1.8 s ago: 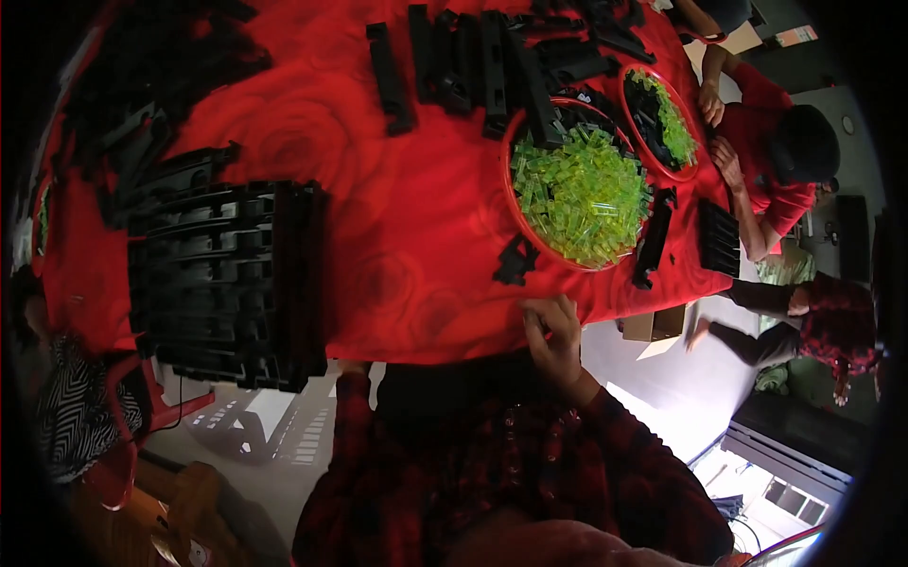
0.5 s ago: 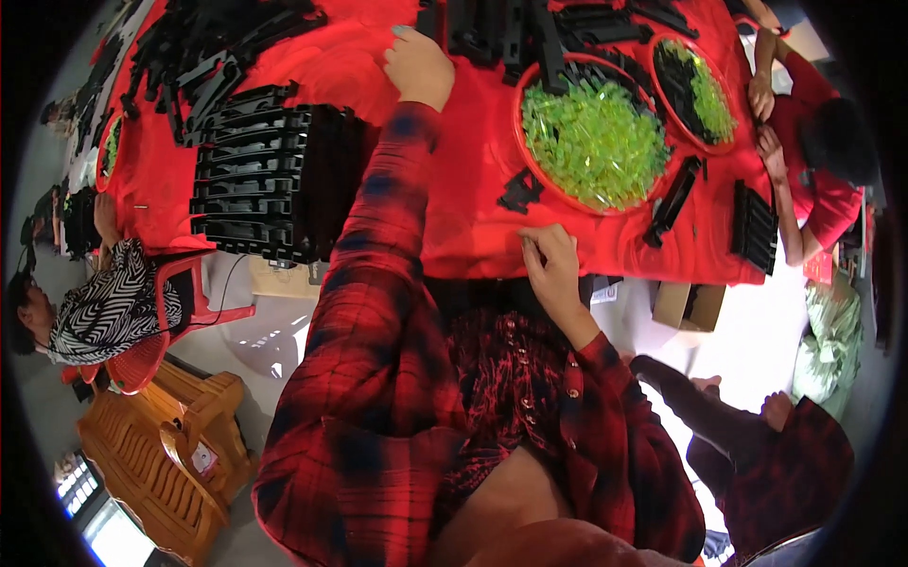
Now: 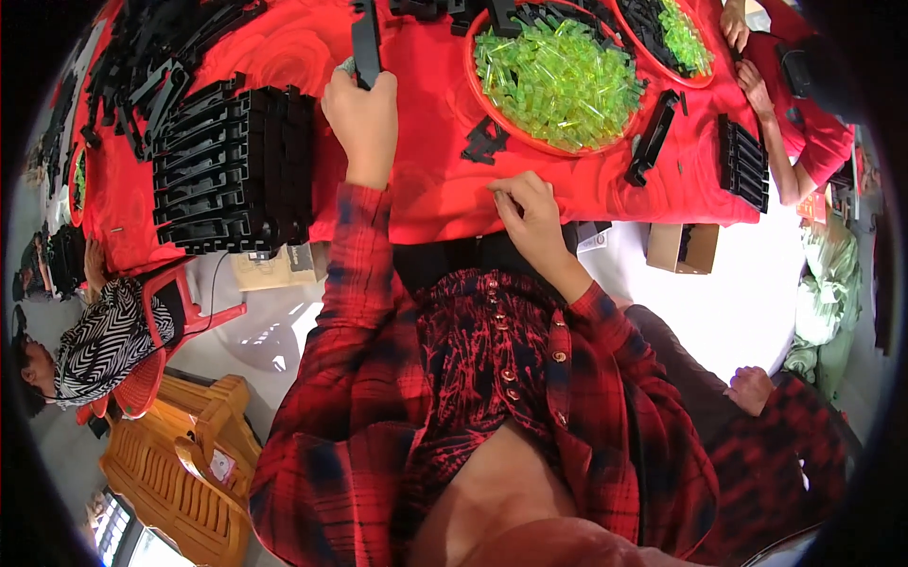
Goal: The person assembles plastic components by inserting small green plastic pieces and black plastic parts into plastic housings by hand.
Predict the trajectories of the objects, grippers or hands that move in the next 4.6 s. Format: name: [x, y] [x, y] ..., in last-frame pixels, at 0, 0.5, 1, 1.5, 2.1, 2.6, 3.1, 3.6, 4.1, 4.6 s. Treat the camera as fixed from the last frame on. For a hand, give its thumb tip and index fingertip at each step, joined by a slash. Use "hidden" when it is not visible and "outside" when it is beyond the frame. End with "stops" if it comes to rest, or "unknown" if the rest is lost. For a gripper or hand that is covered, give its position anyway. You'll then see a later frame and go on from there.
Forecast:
long black plastic housing: [366, 45] [424, 130] [437, 141] [450, 143] [457, 147] stops
small translucent green vial: hidden hidden hidden hidden [477, 139] [467, 147] [457, 155] [457, 158] hidden hidden
left hand: [381, 78]/[367, 72] [415, 169]/[424, 126] [457, 182]/[447, 136] [453, 173]/[453, 137] [469, 190]/[465, 143] [453, 186]/[460, 146] [451, 181]/[449, 142] [452, 183]/[450, 146] [454, 186]/[449, 150] [447, 181]/[445, 146]
right hand: [499, 196]/[496, 189] [562, 160]/[564, 139] [558, 145]/[552, 127] [566, 138]/[564, 122] [495, 137]/[492, 123] [464, 146]/[455, 139] [463, 144]/[468, 134] [463, 147]/[465, 138] [463, 155]/[465, 124] [455, 152]/[468, 133]

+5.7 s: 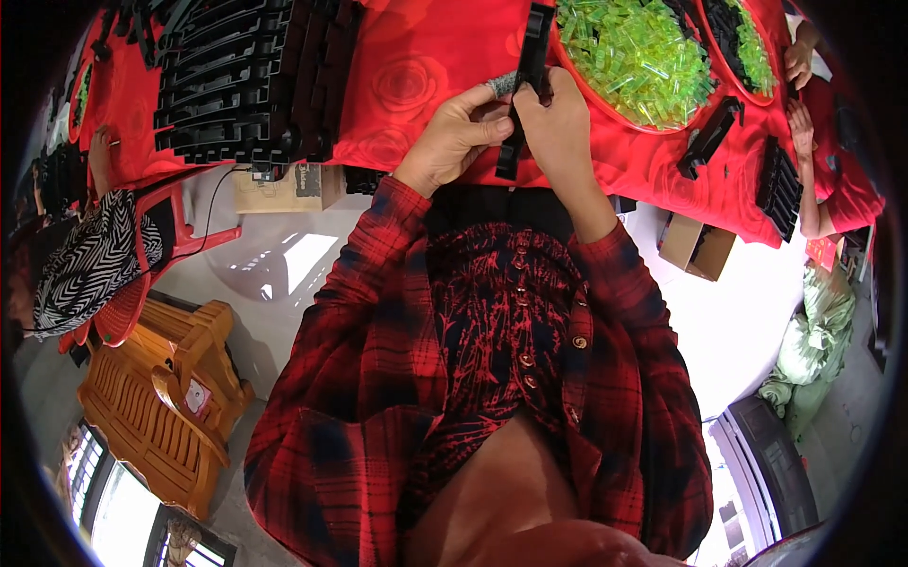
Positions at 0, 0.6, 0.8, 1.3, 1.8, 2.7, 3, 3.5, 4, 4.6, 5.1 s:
long black plastic housing: [525, 88] [538, 85] [536, 88] [534, 91] [533, 97] [526, 90] [531, 72] [532, 68] [535, 71] [538, 73] [528, 82]
left hand: [510, 123]/[515, 86] [523, 120]/[529, 82] [511, 103]/[524, 78] [499, 104]/[516, 85] [496, 102]/[515, 90] [501, 103]/[506, 71] [508, 104]/[497, 65] [519, 111]/[494, 81] [520, 115]/[499, 88] [522, 113]/[506, 73] [488, 93]/[515, 89]
right hand: [522, 87]/[531, 86] [538, 82]/[530, 79] [534, 91]/[528, 83] [525, 98]/[525, 84] [523, 105]/[522, 95] [521, 91]/[522, 87] [543, 89]/[546, 80] [541, 83]/[533, 76] [546, 86]/[538, 72] [547, 89]/[540, 74] [588, 109]/[594, 76]

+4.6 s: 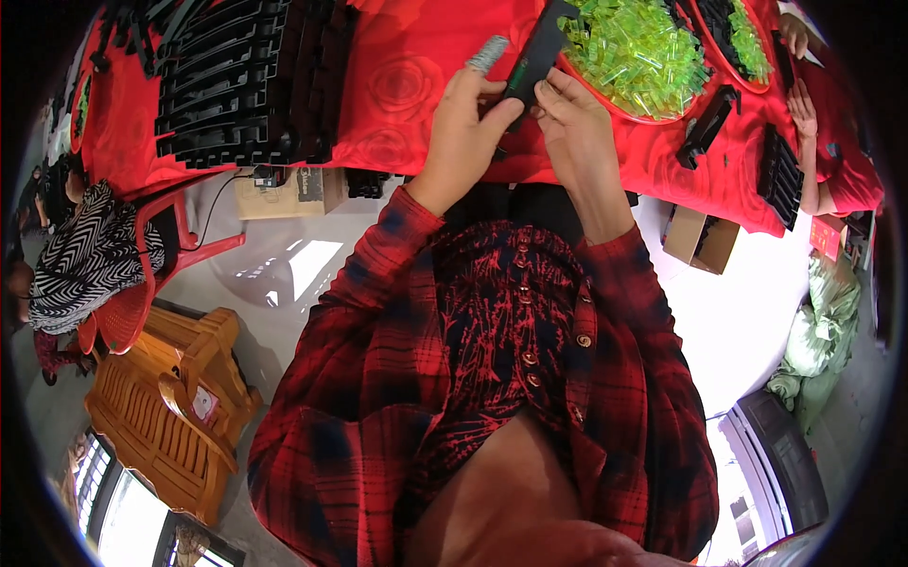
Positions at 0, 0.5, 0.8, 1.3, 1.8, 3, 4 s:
long black plastic housing: [532, 68] [523, 78] [531, 84] [540, 97] [517, 118] [466, 76] [475, 76]
left hand: [518, 108]/[501, 69] [483, 89]/[510, 85] [491, 94]/[515, 91] [498, 102]/[510, 91] [488, 130]/[497, 103] [468, 88]/[473, 80] [479, 91]/[482, 78]
right hand: [541, 83]/[535, 69] [583, 101]/[587, 68] [561, 97]/[576, 64] [524, 104]/[530, 86] [509, 123]/[513, 110] [551, 112]/[542, 94] [545, 119]/[551, 112]

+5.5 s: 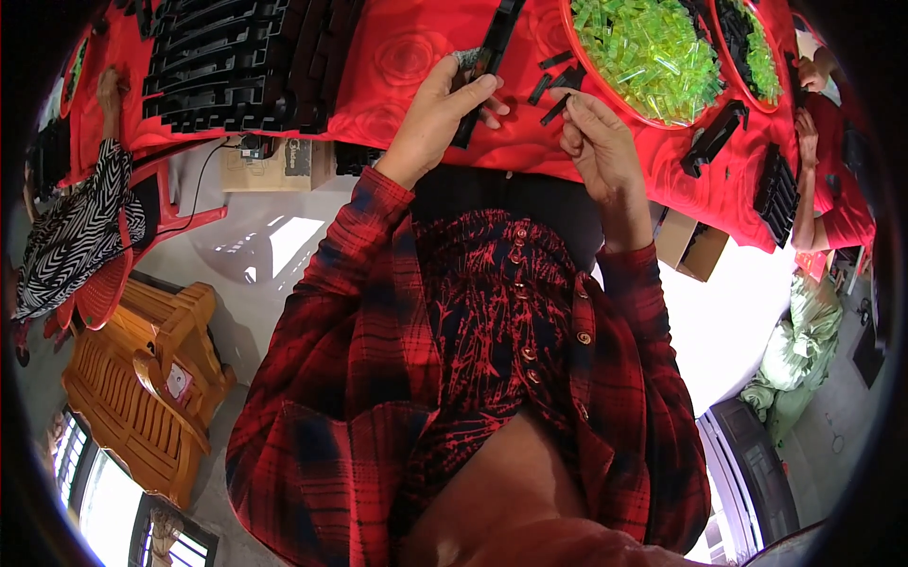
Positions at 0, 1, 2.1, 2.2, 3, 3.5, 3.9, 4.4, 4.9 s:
long black plastic housing: [487, 64] [489, 70] [501, 118] [507, 125] [543, 195] [545, 207] [544, 223] [544, 230] [544, 231]
small translucent green vial: [481, 62] [484, 69] [497, 111] [503, 118] [542, 187] [545, 198] hidden hidden hidden
small black plastic clip: [555, 109] [550, 110] [539, 158] [544, 161] [559, 203] [552, 218] [542, 227] stops
left hand: [487, 78]/[494, 67] [511, 103]/[502, 78] [530, 149]/[517, 116] [534, 157]/[522, 121] [521, 180]/[557, 191] [524, 191]/[552, 201] [528, 198]/[540, 216] [519, 190]/[544, 223] [547, 238]/[553, 220]
right hand: [576, 103]/[557, 93] [547, 118]/[564, 74] [547, 173]/[544, 168] [554, 177]/[553, 169] [576, 197]/[577, 180] [571, 210]/[572, 200] [559, 218]/[559, 213] [562, 219]/[570, 208] [560, 216]/[575, 192]

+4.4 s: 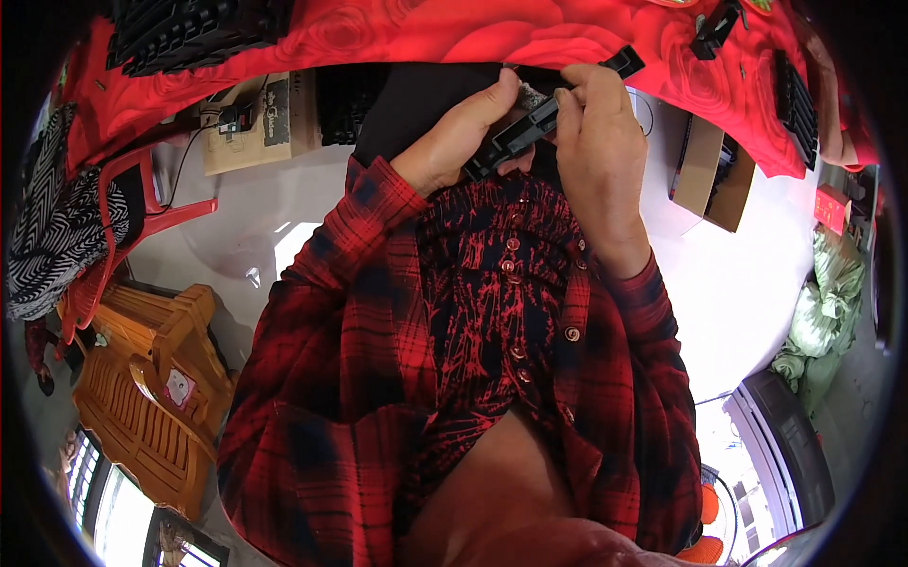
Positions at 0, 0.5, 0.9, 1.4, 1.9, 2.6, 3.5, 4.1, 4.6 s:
long black plastic housing: [548, 115] [549, 125] [550, 126] [555, 118] [556, 126] [557, 109] [559, 108] [555, 103] [562, 95]
left hand: [505, 69]/[546, 116] [553, 130]/[559, 120] [533, 148]/[555, 134] [559, 135]/[572, 119] [553, 134]/[540, 137] [551, 123]/[540, 124] [548, 117]/[537, 122] [552, 110]/[544, 115] [553, 106]/[555, 114]
right hand: [567, 93]/[573, 77] [565, 100]/[575, 65] [573, 104]/[584, 74] [572, 107]/[580, 77] [574, 115]/[586, 85] [576, 121]/[584, 93] [577, 111]/[579, 91] [611, 107]/[614, 79] [577, 94]/[627, 60]

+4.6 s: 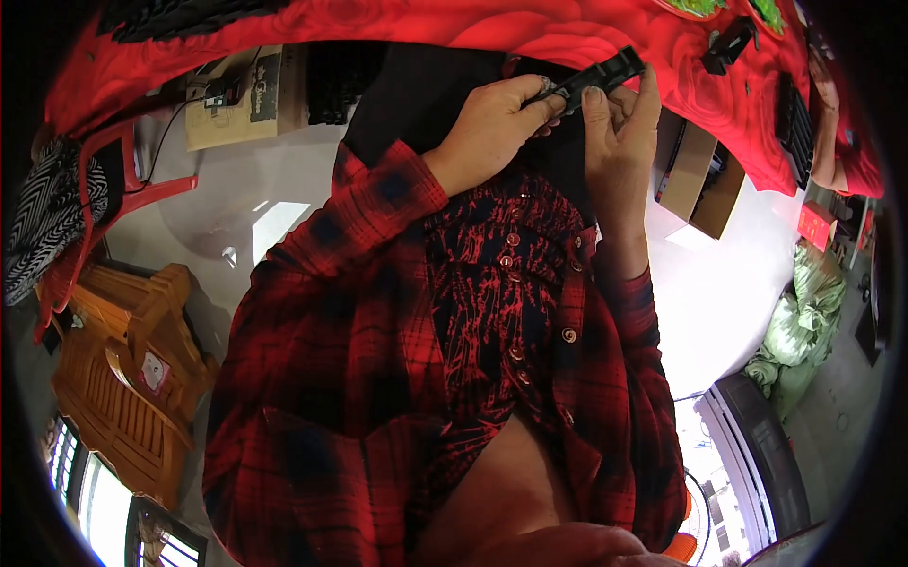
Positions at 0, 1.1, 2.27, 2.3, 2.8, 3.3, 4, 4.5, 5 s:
long black plastic housing: [570, 92] [582, 102] [585, 103] [585, 100] [556, 33] [560, 30] [576, 53] [583, 62] [587, 72]
left hand: [560, 102]/[559, 110] [570, 112]/[570, 117] [532, 91]/[577, 84] [524, 76]/[573, 76] outside [556, 51]/[572, 39] [555, 70]/[550, 73] [566, 84]/[550, 75] [568, 85]/[535, 76]
right hand: [588, 94]/[641, 66] [594, 112]/[661, 76] [634, 85]/[680, 63] [636, 86]/[681, 64] [622, 94]/[635, 76] [521, 133]/[565, 98] [655, 75]/[644, 42] [693, 32]/[637, 1] [686, 45]/[640, 17]

